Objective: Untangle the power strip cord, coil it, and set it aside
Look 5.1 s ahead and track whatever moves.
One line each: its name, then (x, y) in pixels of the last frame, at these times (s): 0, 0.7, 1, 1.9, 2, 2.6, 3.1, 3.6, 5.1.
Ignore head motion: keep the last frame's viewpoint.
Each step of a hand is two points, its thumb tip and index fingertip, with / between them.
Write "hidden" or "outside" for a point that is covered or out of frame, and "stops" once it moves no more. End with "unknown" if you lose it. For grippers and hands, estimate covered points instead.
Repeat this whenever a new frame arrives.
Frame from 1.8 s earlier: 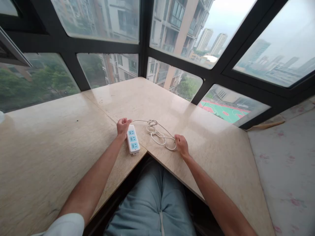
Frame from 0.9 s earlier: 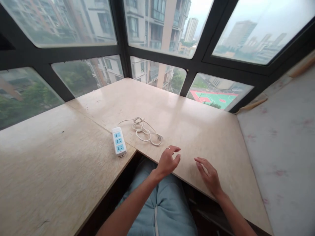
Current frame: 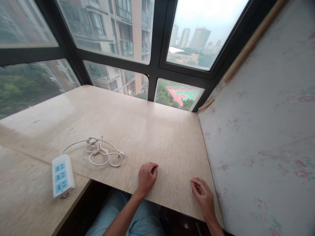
white power strip with blue sockets and cord: (62, 176) (62, 176) (62, 176) (62, 176) (62, 176) (58, 177) (82, 155) (89, 147) (89, 147)
left hand: (155, 168)/(158, 167) (154, 167)/(157, 167) (154, 169)/(158, 168) (155, 172)/(158, 172) (155, 173)/(159, 173) (68, 183)/(69, 177) (89, 157)/(83, 151) (103, 160)/(107, 155) (111, 142)/(117, 138)
right hand: (193, 184)/(192, 181) (192, 182)/(191, 179) (191, 182)/(190, 179) (190, 179)/(190, 178) (191, 180)/(191, 178) (192, 182)/(193, 179) (192, 182)/(192, 179) (191, 182)/(192, 179) (178, 179)/(175, 175)

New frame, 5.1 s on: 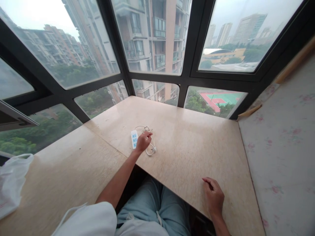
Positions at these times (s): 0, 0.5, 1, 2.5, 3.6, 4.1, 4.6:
white power strip with blue sockets and cord: (135, 140) (136, 143) (136, 146) (159, 148) stops
left hand: (149, 137)/(153, 135) (150, 132)/(151, 131) (160, 124)/(158, 125) (193, 163)/(194, 162) (193, 163)/(196, 163) (196, 166)/(197, 166) (196, 166)/(198, 167)
right hand: (206, 183)/(203, 179) (205, 182)/(202, 180) (205, 182)/(202, 179) (210, 176)/(209, 170) (204, 173)/(204, 167) (207, 167)/(207, 167) (202, 167)/(203, 169)

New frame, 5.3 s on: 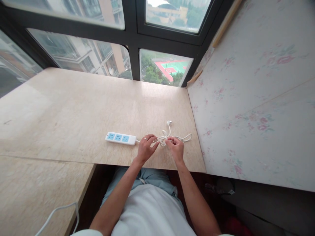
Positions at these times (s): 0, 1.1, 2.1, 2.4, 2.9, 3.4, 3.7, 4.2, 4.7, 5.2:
left hand: (158, 142)/(159, 139) (156, 138)/(157, 135) (156, 138)/(156, 137) (152, 139)/(153, 139) (155, 141)/(156, 141) (151, 140)/(151, 141) (145, 140)/(146, 141) (149, 142)/(149, 141) (151, 139)/(153, 134) (154, 141)/(155, 135)
right hand: (166, 140)/(166, 141) (163, 136)/(163, 138) (162, 137)/(163, 138) (162, 137)/(162, 139) (160, 136)/(160, 137) (167, 133)/(168, 130) (160, 139)/(162, 129) (158, 139)/(163, 132) (157, 142)/(162, 134) (158, 143)/(163, 136)

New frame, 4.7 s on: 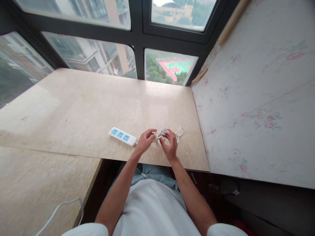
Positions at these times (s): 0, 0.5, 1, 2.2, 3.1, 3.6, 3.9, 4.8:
white power strip with blue sockets and cord: (123, 136) (122, 137) (122, 138) (128, 138) (125, 138) (124, 138) (121, 137) (110, 136)
left hand: (155, 136)/(157, 131) (158, 138)/(159, 132) (158, 136)/(160, 133) (128, 130)/(128, 132) (149, 132)/(150, 125) (141, 143)/(145, 141) (140, 137)/(142, 136) (129, 133)/(132, 132)
right hand: (161, 139)/(166, 131) (162, 140)/(167, 133) (162, 138)/(164, 134) (174, 133)/(175, 130) (175, 141)/(171, 135) (149, 148)/(147, 145) (153, 151)/(151, 150) (184, 134)/(187, 133)

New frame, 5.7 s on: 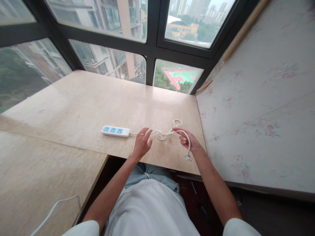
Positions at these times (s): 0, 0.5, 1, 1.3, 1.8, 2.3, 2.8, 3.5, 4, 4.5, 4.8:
left hand: (151, 139)/(153, 130) (157, 133)/(159, 131) (148, 129)/(151, 127) (150, 129)/(152, 127) (155, 136)/(157, 134) (148, 132)/(147, 131) (154, 138)/(157, 133) (136, 130)/(136, 129) (158, 140)/(163, 138) (149, 135)/(149, 136) (138, 132)/(138, 133)
right hand: (178, 133)/(175, 129) (183, 136)/(180, 134) (188, 148)/(186, 146) (183, 145)/(180, 144) (168, 140)/(166, 138) (161, 139)/(160, 140) (161, 140)/(161, 140) (161, 142)/(161, 142) (160, 142)/(160, 143) (162, 141)/(162, 142) (165, 140)/(165, 142)

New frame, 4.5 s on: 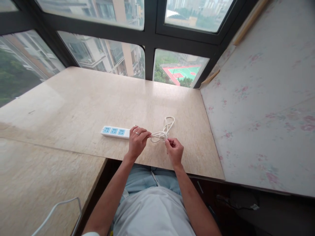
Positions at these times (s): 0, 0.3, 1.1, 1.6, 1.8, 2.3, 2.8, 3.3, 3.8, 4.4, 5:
white power strip with blue sockets and cord: (116, 132) (119, 132) (120, 133) (121, 133) (120, 133) (121, 133) (120, 132) (116, 128) (115, 128) (105, 131) (96, 129)
left hand: (151, 134)/(151, 135) (139, 131)/(139, 133) (130, 110)/(129, 112) (128, 112)/(126, 111) (138, 120)/(135, 113) (144, 136)/(146, 135) (144, 131)/(145, 130) (140, 122)/(142, 120) (137, 121)/(139, 120) (130, 127)/(132, 127) (121, 126)/(123, 127)
right hand: (166, 140)/(166, 141) (170, 139)/(170, 141) (170, 142)/(171, 141) (169, 143)/(170, 142) (169, 143)/(170, 142) (175, 140)/(177, 138) (148, 136)/(146, 130) (169, 141)/(169, 143) (193, 129)/(188, 132) (192, 128)/(191, 125) (200, 115)/(197, 113)

